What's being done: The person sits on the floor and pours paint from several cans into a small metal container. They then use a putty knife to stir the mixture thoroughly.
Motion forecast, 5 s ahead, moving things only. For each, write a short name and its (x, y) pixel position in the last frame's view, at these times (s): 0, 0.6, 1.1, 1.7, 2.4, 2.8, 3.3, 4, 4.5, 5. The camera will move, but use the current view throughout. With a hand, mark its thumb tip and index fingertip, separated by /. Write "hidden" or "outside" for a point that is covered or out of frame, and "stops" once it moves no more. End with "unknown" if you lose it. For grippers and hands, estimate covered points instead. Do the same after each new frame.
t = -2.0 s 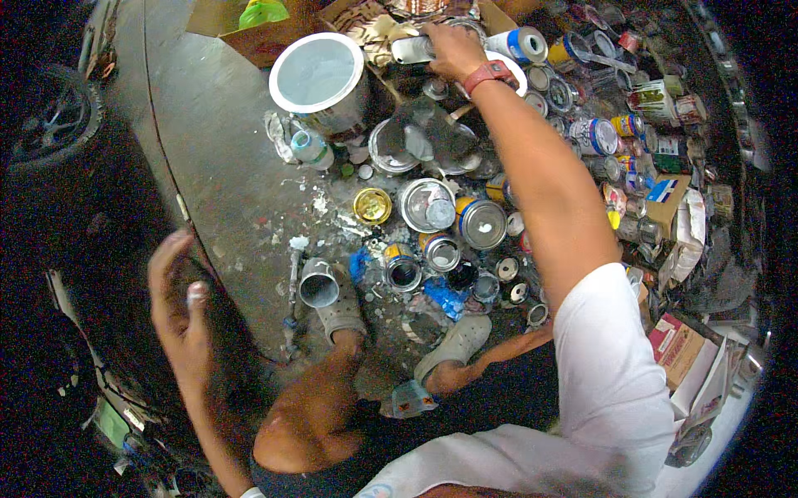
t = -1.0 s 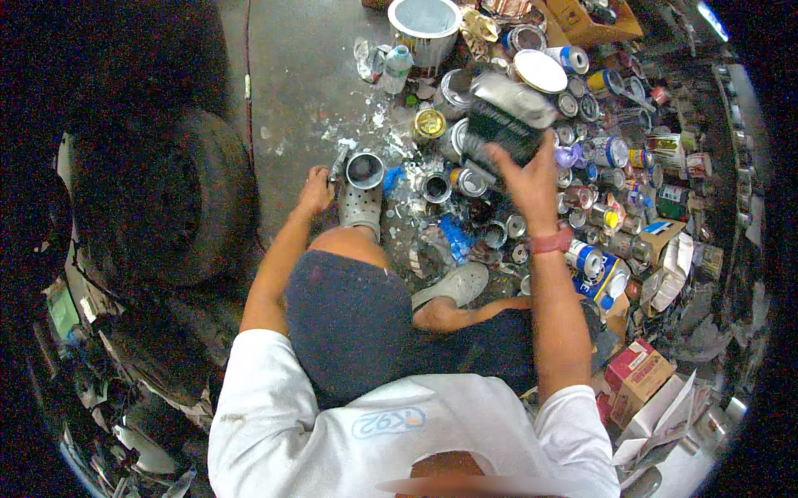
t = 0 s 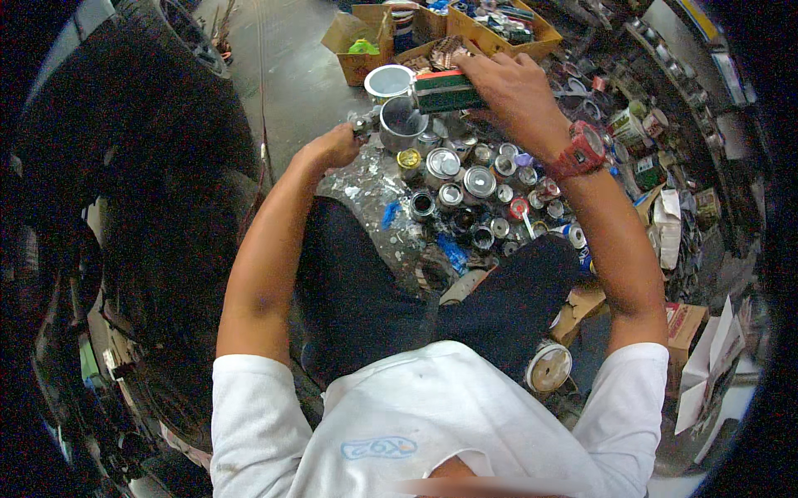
dark green rectangular Nippon Paint tin: (446, 92) (428, 97) (423, 93) (419, 79) (413, 75) (405, 74) (399, 74) (397, 69) (395, 63) (391, 59)
right hand: (479, 104)/(457, 56) (457, 81)/(444, 69) (449, 74)/(437, 64) (454, 55)/(440, 50) (442, 43)/(433, 39) (434, 43)/(422, 38) (426, 41)/(418, 37) (427, 35)/(411, 23) (427, 35)/(407, 20) (421, 27)/(403, 17)

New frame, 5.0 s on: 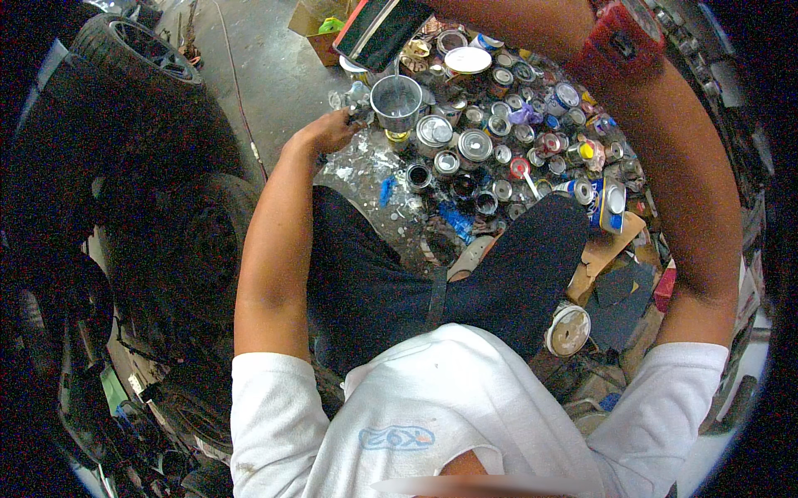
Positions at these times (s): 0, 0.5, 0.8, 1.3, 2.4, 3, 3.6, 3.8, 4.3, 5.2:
spray gun with metal cup: (391, 101) (391, 99) (391, 99) (391, 99) (389, 99) (357, 99) (272, 131) (287, 128) (305, 100) (370, 87)
dark green rectangular Nippon Paint tin: (380, 31) (378, 32) (374, 32) (367, 35) (366, 31) (427, 91) (344, 119) (352, 117) (376, 34) (339, 36)
left hand: (363, 125)/(355, 124) (363, 121)/(355, 122) (366, 122)/(357, 117) (364, 120)/(357, 120) (364, 121)/(360, 115) (333, 125)/(326, 128) (268, 149)/(272, 147) (277, 144)/(280, 139) (288, 123)/(286, 128) (340, 108)/(333, 112)
right hand: outside outside outside outside outside (427, 97)/(449, 72) (349, 135)/(350, 108) (365, 134)/(362, 111) (389, 44)/(410, 23) (366, 26)/(346, 29)

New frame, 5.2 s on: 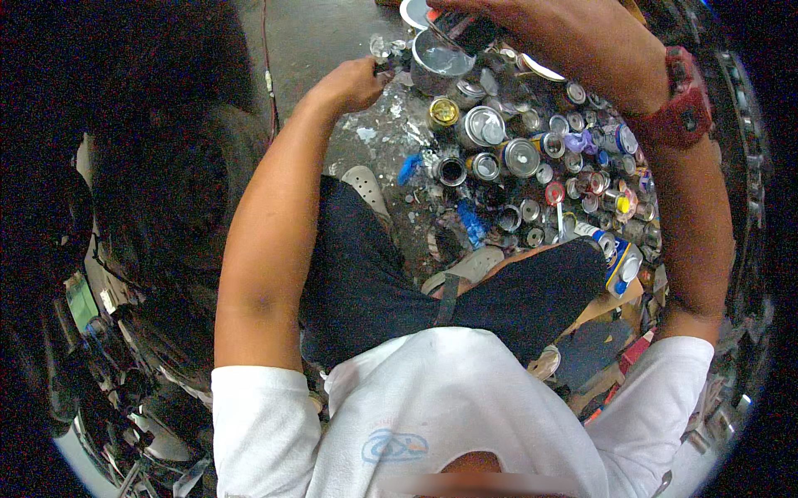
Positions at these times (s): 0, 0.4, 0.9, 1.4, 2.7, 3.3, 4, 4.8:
spray gun with metal cup: (434, 59) (439, 70) (428, 68) (382, 72) (309, 59) (321, 98) (339, 72) (358, 79)
dark green rectangular Nippon Paint tin: (464, 27) (460, 57) (458, 64) (443, 72) (392, 90) (409, 91) stops
small round green can with screw cap: (508, 57) (508, 57) (508, 57) (508, 57) (508, 57) (498, 51) (522, 39) (388, 152)
left hand: (389, 74)/(377, 73) (393, 77)/(380, 75) (378, 77)/(368, 72) (382, 77)/(371, 68) (297, 86)/(296, 84) (301, 113)/(302, 97) (315, 93)/(313, 87) (325, 96)/(327, 88)
right hand: (491, 10)/outside (487, 36)/(468, 27) (569, 74)/(545, 45) (577, 87)/(552, 40) (404, 102)/(400, 74) (507, 52)/(502, 49) (516, 31)/(522, 8) (388, 167)/(387, 162)

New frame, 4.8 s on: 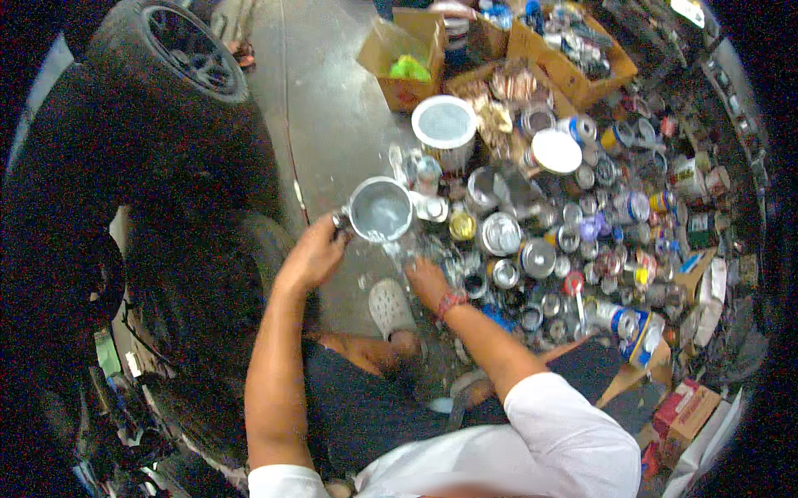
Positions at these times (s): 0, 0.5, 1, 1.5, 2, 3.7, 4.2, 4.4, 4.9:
spray gun with metal cup: (378, 212) (378, 209) (375, 195) (388, 176) (422, 162) (378, 281) (386, 281) stops
small round green can with screw cap: (413, 265) (417, 263) (418, 270) (408, 264) (406, 242) (448, 307) stops
left hand: (349, 230)/(351, 221) (348, 228)/(347, 221) (345, 227)/(342, 224) (361, 214)/(359, 221) (402, 189)/(393, 213) (364, 290)/(356, 300) (367, 291)/(363, 294) stops
right hand: (413, 280)/(412, 275) (415, 280)/(413, 270) (416, 279)/(422, 267) (411, 268)/(420, 251) (408, 248)/(419, 223) (449, 317)/(456, 302) stops

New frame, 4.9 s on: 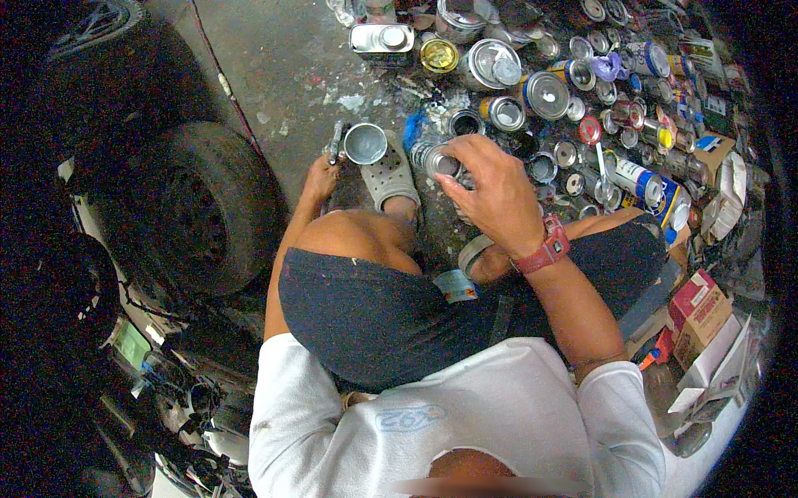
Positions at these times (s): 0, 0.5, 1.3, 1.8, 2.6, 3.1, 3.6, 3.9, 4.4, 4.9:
spray gun with metal cup: (362, 144) (362, 145) (360, 117) (375, 105) (374, 109) (366, 112) (372, 103) (382, 93) (285, 15) (247, 196)
small round green can with screw cap: (435, 159) (436, 161) (395, 155) (379, 156) (377, 153) (374, 155) (378, 155) (439, 162) (589, 197) (614, 228)
left hand: (339, 162)/(339, 162) (339, 162)/(336, 149) (360, 147)/(348, 140) (378, 149)/(365, 140) (377, 147)/(368, 137) (369, 146)/(360, 139) (372, 139)/(360, 135) (364, 112)/(355, 136) (278, 60)/(285, 106) (260, 216)/(273, 227)
right hand: (446, 177)/(451, 154) (445, 177)/(451, 153) (396, 166)/(396, 149) (381, 167)/(386, 152) (370, 162)/(391, 153) (372, 162)/(382, 154) (376, 162)/(384, 144) (434, 169)/(451, 149) (594, 202)/(617, 178) (612, 237)/(634, 211)

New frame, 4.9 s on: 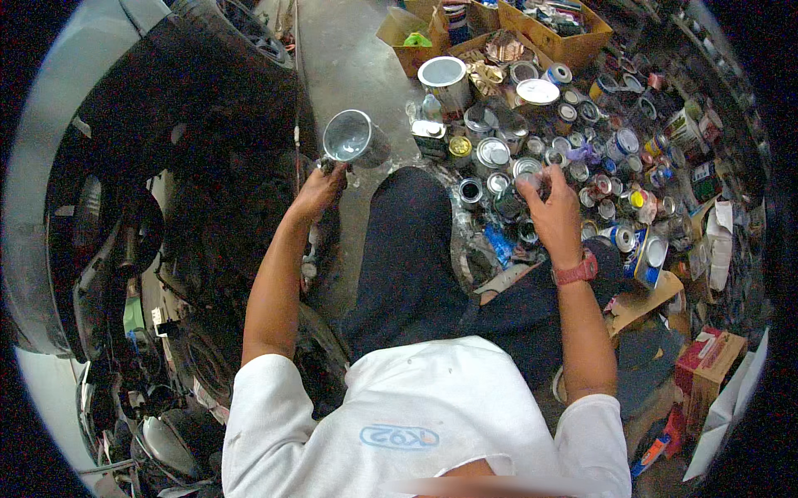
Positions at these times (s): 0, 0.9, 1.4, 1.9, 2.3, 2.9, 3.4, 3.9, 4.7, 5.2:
spray gun with metal cup: (349, 138) (391, 110) (410, 102) (413, 103) (411, 94) hidden hidden hidden hidden hidden
small round green can with screw cap: (526, 182) (496, 180) (497, 175) (497, 171) (504, 163) (535, 162) (556, 245) (498, 185) (493, 146) (573, 170)
long flat metal putty knife: (576, 224) (576, 224) (576, 224) (576, 224) (576, 224) (576, 224) (579, 234) (582, 244) (592, 239) (672, 254)
left hand: (345, 160)/(345, 176) (390, 126)/(389, 146) (405, 113)/(403, 131) (410, 116)/(408, 133) (391, 118)/(376, 120) (535, 186)/(541, 150) (551, 267)/(560, 246) (507, 187)/(506, 152) (500, 163)/(500, 132) (592, 193)/(584, 156)
right hand: (522, 182)/(541, 174) (501, 187)/(510, 174) (504, 183)/(515, 171) (502, 180)/(514, 168) (501, 170)/(512, 157) (539, 155)/(561, 162) (579, 233)/(568, 262) (614, 277)/(607, 273) (617, 260)/(616, 261) (626, 184)/(632, 176)

